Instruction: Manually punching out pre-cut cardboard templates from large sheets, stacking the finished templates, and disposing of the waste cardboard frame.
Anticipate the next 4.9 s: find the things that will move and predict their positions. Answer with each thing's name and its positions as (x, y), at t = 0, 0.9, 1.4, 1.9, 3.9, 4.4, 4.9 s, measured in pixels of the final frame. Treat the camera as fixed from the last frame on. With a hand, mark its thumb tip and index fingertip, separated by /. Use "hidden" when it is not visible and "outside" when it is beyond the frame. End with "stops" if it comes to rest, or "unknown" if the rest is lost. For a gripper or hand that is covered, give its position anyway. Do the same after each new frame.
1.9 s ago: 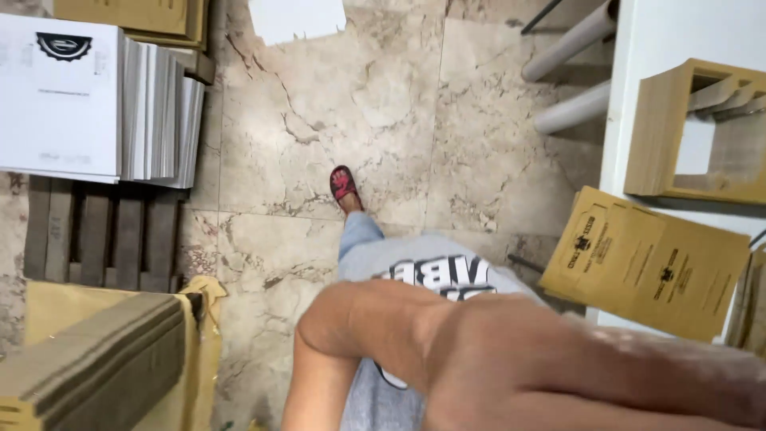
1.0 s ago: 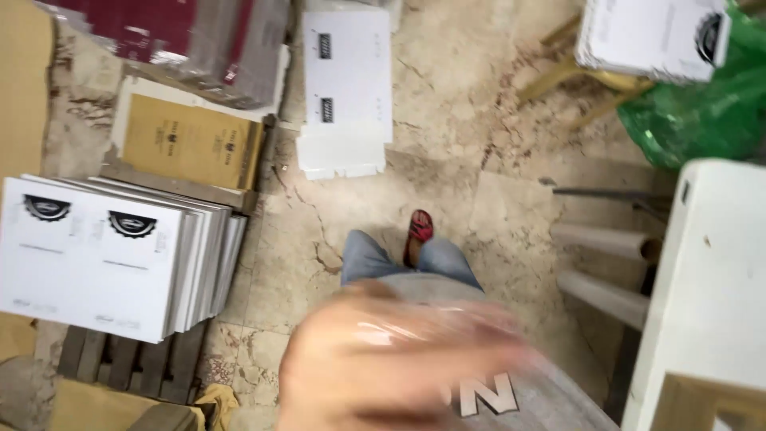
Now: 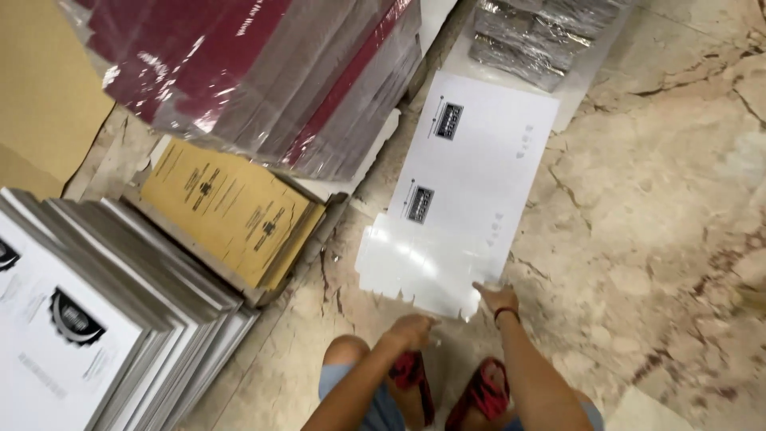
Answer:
orange die-cut box blank with white back: (421, 266) (428, 261) (436, 249) (606, 185) hidden hidden hidden
left hand: (436, 344)/(434, 323) (411, 245)/(381, 230) (384, 228)/(381, 244) (322, 78)/(495, 36) unknown
right hand: (471, 283)/(506, 283) (459, 285)/(500, 279) (477, 267)/(480, 264) outside unknown

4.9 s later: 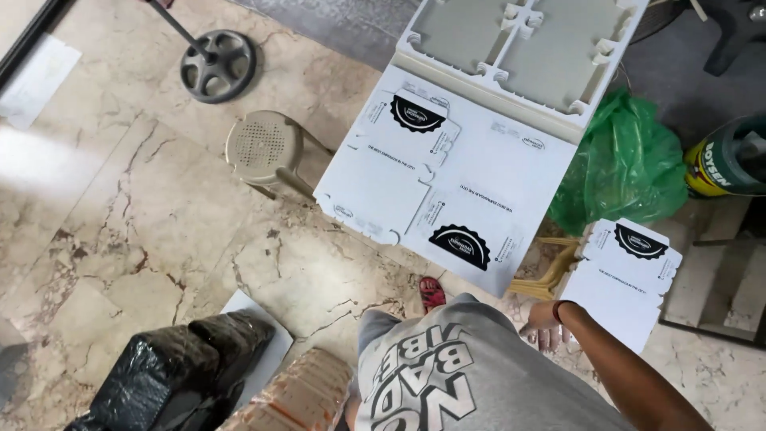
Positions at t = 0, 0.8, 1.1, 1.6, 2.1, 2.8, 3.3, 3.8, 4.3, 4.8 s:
white die-cut box template with black logo: (389, 163) (385, 157) (425, 157) (580, 307) (637, 304) (605, 289) (618, 284) stops
large white pre-cut sheet with two black logos: (449, 182) (449, 182) (449, 182) (449, 182) (449, 182) (449, 182) (449, 182) (432, 172) (435, 163) (437, 165)
left hand: (353, 365)/(349, 366) (331, 189)/(335, 196) (383, 216)/(386, 195) (528, 216)/(533, 215) (600, 243)/(596, 235) (591, 235)/(575, 220) (633, 232)/(632, 209) (353, 163)/(340, 142) (349, 162)/(343, 154) (347, 159)/(342, 154)
right hand: (517, 332)/(535, 348) (412, 235)/(405, 240) (432, 200)/(423, 201) (599, 382)/(599, 375) (629, 381)/(626, 375) (585, 332)/(570, 341) (576, 339)/(574, 354) (508, 276)/(509, 278) (503, 265)/(506, 275) (499, 265)/(519, 271)

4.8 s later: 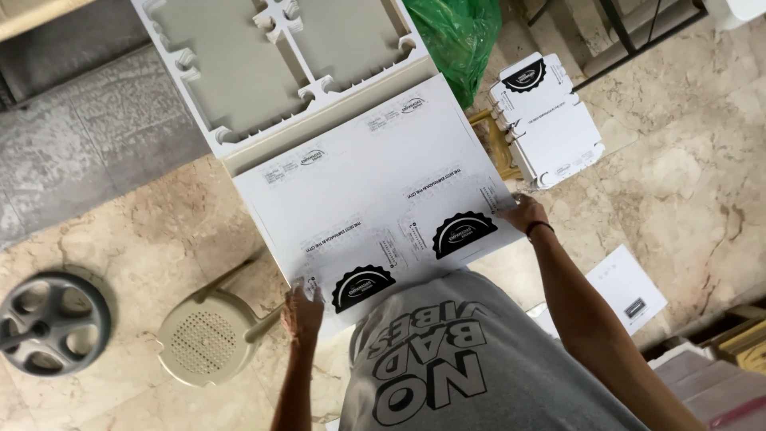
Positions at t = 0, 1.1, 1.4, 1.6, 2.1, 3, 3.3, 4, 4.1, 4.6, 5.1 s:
large white pre-cut sheet with two black logos: (373, 200) (392, 223) (390, 224) (391, 218) (404, 213) (383, 212) (391, 204) (387, 212) (390, 214) (386, 227) (395, 212)
left hand: (317, 286)/(304, 285) (311, 342)/(297, 332) (374, 307)/(337, 307) (478, 256)/(452, 218) (474, 243)/(480, 200) (464, 199)/(444, 156) (465, 194)/(439, 160) (452, 208)/(446, 175) (442, 226)/(443, 192) (440, 262)/(427, 207) (411, 276)/(413, 232)
right hand: (500, 214)/(511, 199) (498, 245)/(497, 246) (509, 251)/(499, 255) (501, 253)/(496, 263) (501, 247)/(502, 262) (487, 184)/(481, 207) (502, 171)/(499, 201) (535, 234)/(538, 241) (515, 251)/(510, 269) (450, 295)/(443, 286) (436, 296)/(428, 302)

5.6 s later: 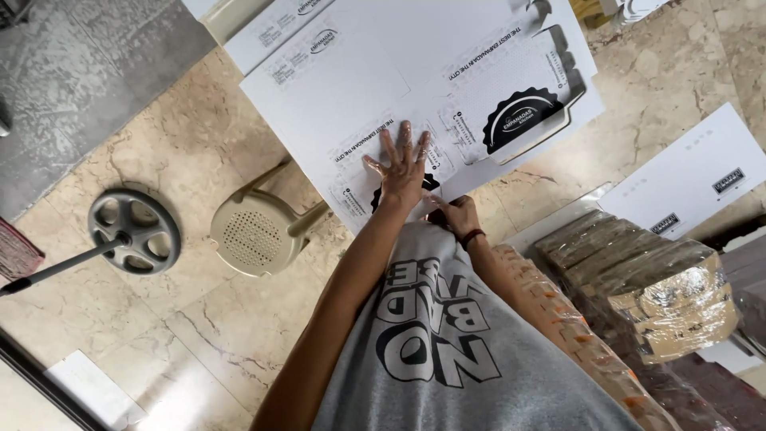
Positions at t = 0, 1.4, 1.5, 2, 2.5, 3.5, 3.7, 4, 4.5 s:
large white pre-cut sheet with two black logos: (416, 81) (413, 87) (412, 83) (422, 90) (414, 107) (419, 89) (422, 88) (416, 85) (400, 95)
left hand: (424, 194)/(426, 135) (422, 151)/(433, 93) (419, 156)/(427, 99) (381, 216)/(367, 157) (375, 186)/(360, 158) (329, 203)/(353, 210) (353, 195)/(358, 198) (315, 196)/(342, 203) (308, 183)/(328, 193)
right hand: (428, 198)/(439, 213) (440, 183)/(450, 170) (441, 184)/(456, 181) (371, 236)/(380, 250) (364, 230)/(372, 236) (368, 198)/(388, 209) (353, 198)/(368, 202) (340, 186)/(358, 197) (307, 182)/(348, 192)

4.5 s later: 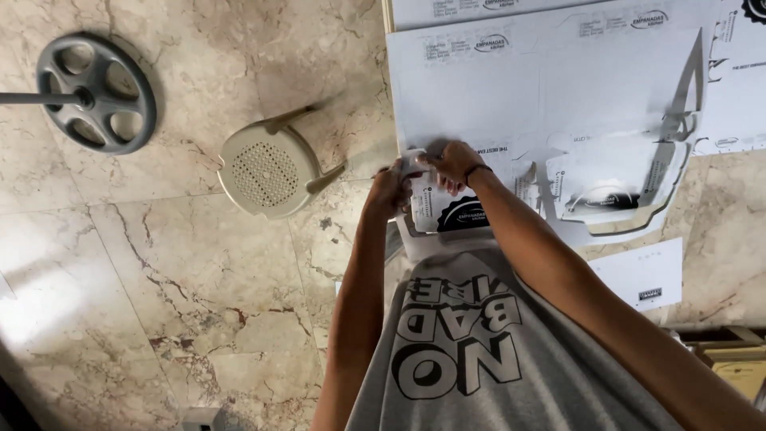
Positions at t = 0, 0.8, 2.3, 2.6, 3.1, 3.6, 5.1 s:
left hand: (397, 161)/(413, 180) (425, 170)/(431, 170) (510, 144)/(490, 96) (513, 142)/(493, 100) (560, 159)/(537, 171) (528, 148)/(547, 165) (567, 47)/outside
right hand: (409, 163)/(438, 191) (428, 173)/(437, 179) (565, 156)/(558, 179) (557, 155)/(539, 181) (567, 173)/(561, 181) (557, 148)/(578, 168) (577, 231)/(562, 247)

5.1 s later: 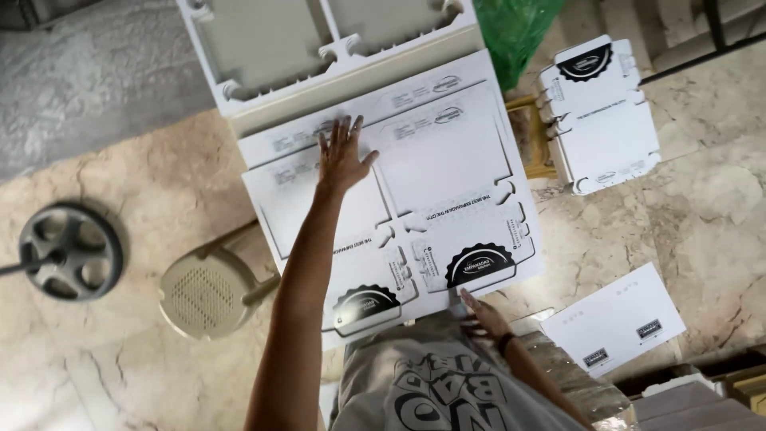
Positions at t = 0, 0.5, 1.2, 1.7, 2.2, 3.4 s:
large white pre-cut sheet with two black logos: (395, 213) (402, 246) (421, 285) (556, 206) (379, 213) (385, 188)
left hand: (378, 154)/(361, 122) (397, 172)/(388, 153) (457, 259)/(440, 241) (322, 248)/(349, 233) (410, 326)/(412, 315) (524, 230)/(485, 188)
right hand: (466, 297)/(468, 312) (440, 308)/(434, 300) (458, 347)/(446, 332) (681, 310)/(691, 295) (372, 181)/(369, 130) (522, 244)/(524, 237)

